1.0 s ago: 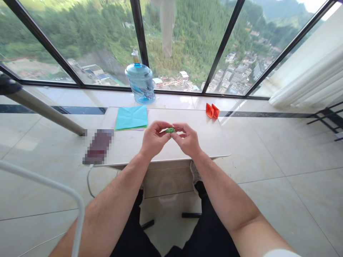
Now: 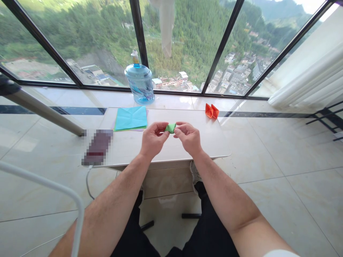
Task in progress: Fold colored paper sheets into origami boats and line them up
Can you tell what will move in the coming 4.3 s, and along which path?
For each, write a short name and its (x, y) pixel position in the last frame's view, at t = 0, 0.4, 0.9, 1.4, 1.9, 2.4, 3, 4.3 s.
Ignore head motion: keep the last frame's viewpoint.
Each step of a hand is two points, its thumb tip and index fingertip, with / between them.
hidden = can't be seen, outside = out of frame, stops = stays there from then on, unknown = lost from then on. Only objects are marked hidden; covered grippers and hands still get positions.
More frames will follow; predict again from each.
green origami paper boat: (171, 128) (172, 133) (172, 134) (171, 134) (172, 135) (172, 136) (171, 136) (169, 133)
left hand: (171, 132)/(168, 125) (173, 136)/(171, 129) (174, 137)/(171, 133) (172, 136)/(170, 133) (176, 133)/(170, 135) (175, 134)/(172, 136) (173, 133)/(171, 136) (170, 137)/(169, 130)
right hand: (174, 130)/(175, 131) (174, 135)/(175, 130) (173, 136)/(174, 134) (173, 135)/(173, 134) (174, 135)/(174, 135) (174, 134)/(172, 136) (173, 134)/(173, 136) (172, 136)/(172, 131)

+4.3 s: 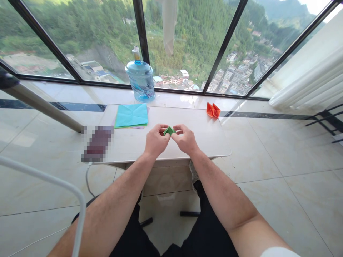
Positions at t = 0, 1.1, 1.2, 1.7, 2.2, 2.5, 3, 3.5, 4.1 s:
green origami paper boat: (169, 131) (172, 134) (172, 134) (172, 134) (172, 134) (173, 137) (171, 135) (166, 130) (169, 127)
left hand: (171, 135)/(170, 128) (172, 133)/(173, 132) (172, 133)/(172, 133) (171, 133)/(173, 133) (169, 134)/(172, 134) (169, 135)/(171, 137) (169, 135)/(170, 135) (168, 132)/(168, 130) (175, 130)/(171, 124)
right hand: (172, 134)/(172, 130) (173, 132)/(175, 136) (174, 133)/(175, 138) (175, 131)/(173, 133) (175, 132)/(173, 134) (175, 133)/(174, 137) (175, 133)/(175, 137) (171, 134)/(167, 130) (173, 129)/(173, 126)

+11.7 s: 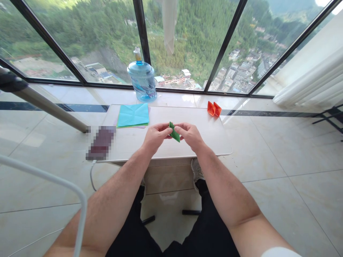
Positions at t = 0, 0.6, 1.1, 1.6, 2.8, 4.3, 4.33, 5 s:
left hand: (175, 129)/(175, 127) (175, 127)/(175, 124) (175, 128)/(174, 124) (169, 126)/(172, 128) (172, 132)/(172, 128) (171, 133)/(171, 133) stops
right hand: (175, 128)/(173, 127) (169, 134)/(172, 130) (176, 130)/(177, 131) (178, 129)/(178, 130) (173, 133)/(175, 130) (175, 135)/(174, 125) stops

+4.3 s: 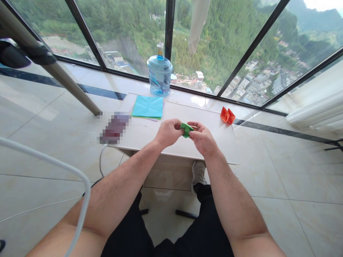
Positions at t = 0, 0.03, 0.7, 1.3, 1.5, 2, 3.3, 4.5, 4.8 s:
left hand: (185, 131)/(184, 131) (185, 131)/(184, 131) (184, 130)/(184, 130) (184, 131)/(182, 131) (184, 131)/(182, 131) (184, 131)/(185, 132) (185, 128)/(185, 125) (188, 130)/(189, 129) (186, 127)/(184, 122)
right hand: (189, 133)/(189, 124) (189, 133)/(189, 124) (188, 136)/(188, 127) (186, 136)/(186, 126) (187, 135)/(188, 125) (188, 127)/(190, 127) (186, 129)/(186, 130) (187, 132)/(185, 135) (186, 130)/(185, 129)

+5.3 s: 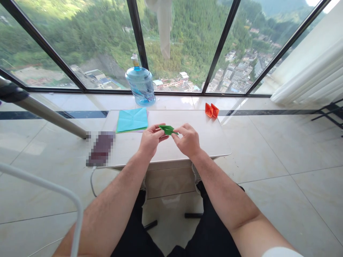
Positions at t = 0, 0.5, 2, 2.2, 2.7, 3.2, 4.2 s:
green origami paper boat: (168, 130) (172, 132) (163, 128) (160, 128) (184, 118) (204, 107) (204, 109)
left hand: (167, 131)/(166, 125) (173, 132)/(171, 127) (164, 127)/(164, 122) (161, 127)/(161, 121) (166, 128)/(165, 125) (169, 131)/(170, 131) (171, 131)/(171, 132)
right hand: (174, 134)/(172, 132) (176, 134)/(176, 137) (174, 133)/(173, 129) (171, 137)/(170, 133) (188, 127)/(185, 127) (206, 115)/(203, 115) (206, 117)/(204, 116)

